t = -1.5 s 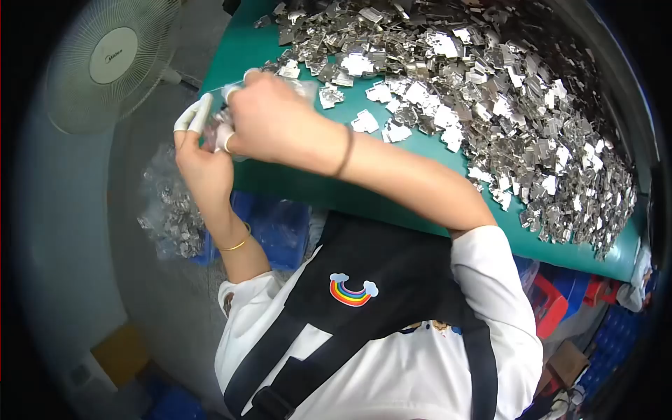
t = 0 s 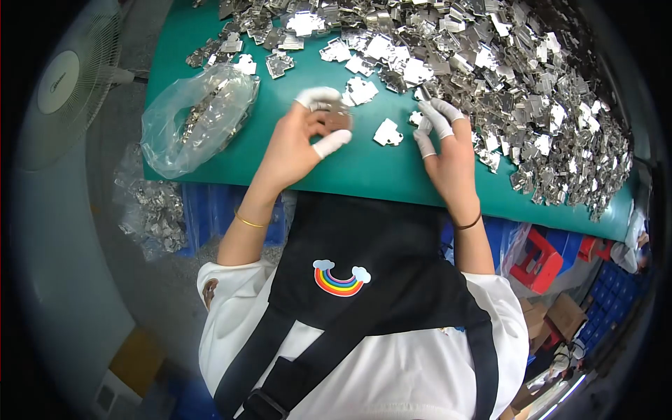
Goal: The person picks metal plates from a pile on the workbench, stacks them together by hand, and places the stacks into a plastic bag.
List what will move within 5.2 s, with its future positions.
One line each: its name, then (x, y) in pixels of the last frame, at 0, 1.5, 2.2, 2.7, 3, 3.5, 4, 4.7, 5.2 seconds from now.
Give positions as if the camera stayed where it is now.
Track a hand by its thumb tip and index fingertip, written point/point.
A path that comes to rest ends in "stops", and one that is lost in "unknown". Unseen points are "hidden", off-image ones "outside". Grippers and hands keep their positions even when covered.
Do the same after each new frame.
stack of metal plates: (336, 115) (342, 134) (328, 132) (328, 130) (319, 126) (314, 127) (333, 120) (373, 142) (380, 146)
left hand: (348, 139)/(339, 99) (354, 136)/(362, 118) (313, 114)/(334, 102) (307, 112)/(331, 98) (302, 110)/(322, 98) (299, 117)/(316, 99) (328, 119)/(337, 99) (371, 139)/(386, 111) (396, 153)/(398, 121)
right hand: (422, 132)/(426, 103) (395, 151)/(403, 134) (353, 146)/(350, 115) (355, 119)/(350, 108) (370, 115)/(358, 75) (349, 106)/(351, 71) (400, 109)/(389, 95) (436, 169)/(437, 147) (406, 166)/(407, 138)

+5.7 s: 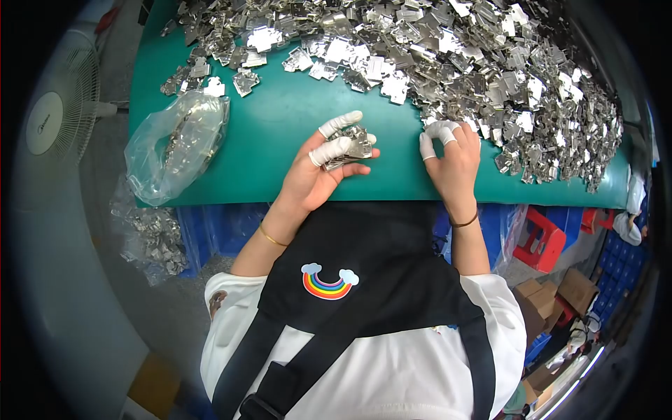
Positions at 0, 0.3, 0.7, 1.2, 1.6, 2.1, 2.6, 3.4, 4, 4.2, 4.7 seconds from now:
clear plastic bag: (177, 146) (177, 146) (177, 146) (177, 146) (177, 146) (177, 146) (177, 146) (177, 146) (171, 146) (170, 142) (168, 133)
stack of metal plates: (348, 147) (348, 145) (340, 140) (329, 139) (331, 138) (338, 137) (344, 130) (366, 108) (161, 167) (161, 160) hidden
left hand: (342, 141)/(360, 118) (346, 144)/(358, 120) (351, 146)/(355, 114) (314, 132)/(329, 107) (322, 134)/(332, 108) (338, 136)/(345, 112) (360, 138)/(352, 106) (200, 147)/(190, 123) (133, 173)/(122, 147) (131, 167)/(126, 154) (119, 175)/(108, 152)
right hand: (428, 137)/(432, 133) (430, 135)/(435, 130) (406, 137)/(395, 134) (409, 107)/(402, 96) (388, 142)/(397, 123) (416, 123)/(406, 112) (372, 146)/(377, 109) (397, 100)/(362, 95) (162, 160)/(145, 145) (164, 131)/(149, 123) (163, 86)/(145, 97)

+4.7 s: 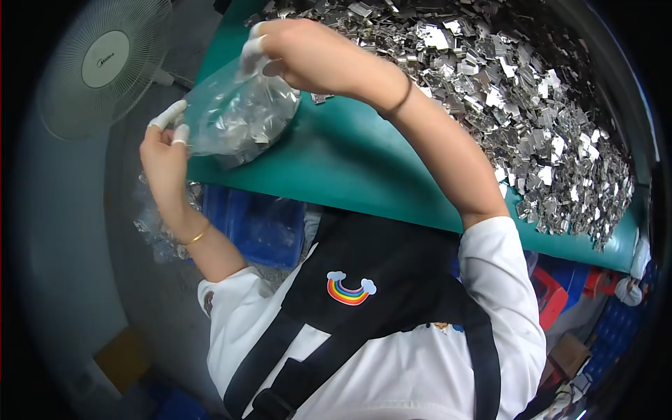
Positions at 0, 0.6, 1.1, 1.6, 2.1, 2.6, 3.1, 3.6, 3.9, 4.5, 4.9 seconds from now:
stack of metal plates: hidden hidden (359, 117) (374, 130) (406, 166) (387, 157) (388, 154) (377, 154) (386, 159) (372, 153) (368, 149)
left hand: (184, 132)/(181, 106) (339, 85)/(336, 60) (364, 133)/(360, 103) (386, 141)/(381, 125) (408, 152)/(421, 149) (383, 141)/(399, 136) (388, 142)/(398, 128) (376, 141)/(394, 132) (386, 146)/(403, 140) (365, 136)/(382, 129) (378, 151)/(380, 130)
right hand: (273, 65)/(253, 67) (380, 149)/(384, 140) (381, 172)/(377, 157) (453, 161)/(439, 162) (431, 153)/(432, 153) (432, 168)/(444, 149) (433, 136)/(434, 119) (440, 176)/(431, 165) (428, 176)/(441, 148) (412, 140)/(412, 110) (410, 174)/(412, 142)

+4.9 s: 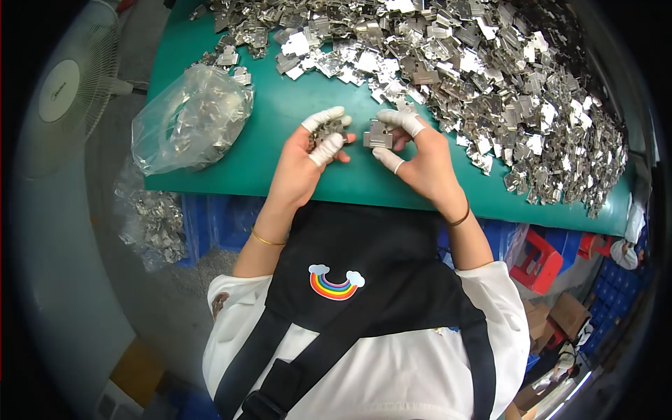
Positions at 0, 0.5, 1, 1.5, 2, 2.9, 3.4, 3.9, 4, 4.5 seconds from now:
clear plastic bag: (194, 121) (194, 121) (194, 121) (194, 121) (194, 121) (194, 121) (194, 121) (190, 135) (185, 144) (195, 128)
stack of metal plates: (329, 134) (342, 139) (338, 136) (332, 136) (344, 144) (363, 130) (395, 110) (166, 87) (140, 122) (194, 125)
left hand: (339, 136)/(341, 111) (334, 130)/(350, 111) (353, 139)/(352, 114) (348, 142)/(345, 115) (334, 133)/(350, 112) (330, 110)/(367, 100) (338, 138)/(330, 86) (143, 149)/(138, 122) (140, 150)/(132, 122) (330, 87)/(338, 68)
right hand: (379, 156)/(378, 121) (395, 141)/(407, 103) (394, 154)/(397, 130) (381, 159)/(386, 129) (406, 126)/(402, 112) (363, 155)/(377, 107) (421, 106)/(388, 94) (142, 117)/(126, 80) (146, 152)/(132, 122) (369, 75)/(364, 59)

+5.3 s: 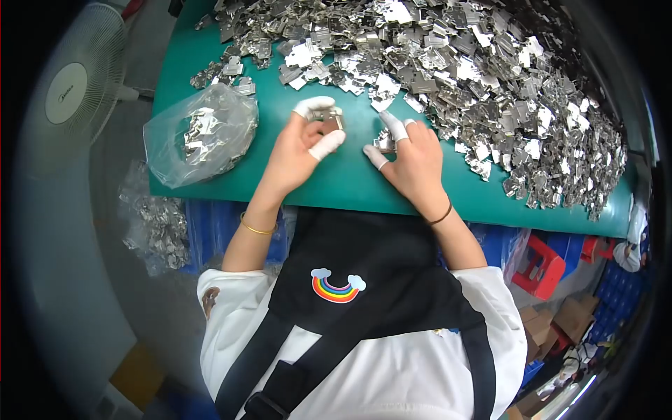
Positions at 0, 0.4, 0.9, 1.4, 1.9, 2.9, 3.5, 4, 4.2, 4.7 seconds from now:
stack of metal plates: (331, 119) (348, 136) (326, 131) (345, 140) (335, 140) (312, 141) stops
single metal plate: hidden hidden hidden hidden (374, 136) (351, 141) stops
left hand: (342, 142)/(336, 109) (351, 134)/(360, 117) (326, 127)/(339, 114) (368, 148)/(360, 121) (359, 140)/(357, 116) (332, 136)/(326, 117) stops
right hand: (376, 145)/(388, 119) (399, 137)/(395, 125) (399, 94)/(396, 89) (376, 118)/(375, 125) (376, 158)/(370, 112) unknown

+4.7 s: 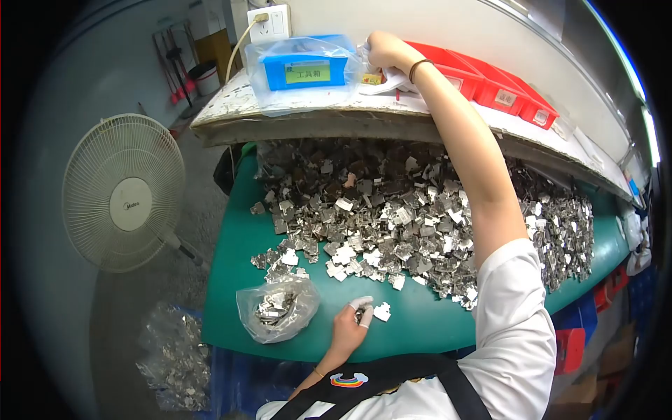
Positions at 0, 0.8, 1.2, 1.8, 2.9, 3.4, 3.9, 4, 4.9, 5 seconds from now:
stack of metal plates: (360, 313) hidden hidden hidden hidden hidden (355, 310) (354, 309) (383, 314) (384, 317)
single metal plate: (382, 312) (379, 310) (376, 310) (376, 311) (375, 311) (380, 309) (382, 310) (382, 310) (458, 408) (443, 384)
white cloth glove: (391, 82) (418, 328) (405, 336) (404, 336) (406, 333) (415, 332) hidden hidden hidden hidden
left hand: (371, 309)/(369, 299) (383, 318)/(375, 302) (382, 318)/(372, 305) (383, 318)/(373, 307) (381, 317)/(371, 308) (383, 319)/(372, 306) (367, 310)/(365, 299) (362, 308)/(363, 299) (390, 314)/(397, 303) (391, 316)/(399, 306)
right hand: (376, 67)/(375, 61) (392, 304)/(393, 298) (384, 308)/(384, 305) (385, 308)/(385, 304) (383, 309)/(385, 306) (392, 310)/(392, 307) (431, 110)/(432, 94) (387, 270)/(385, 243) (448, 355)/(476, 305) (442, 356)/(468, 301)

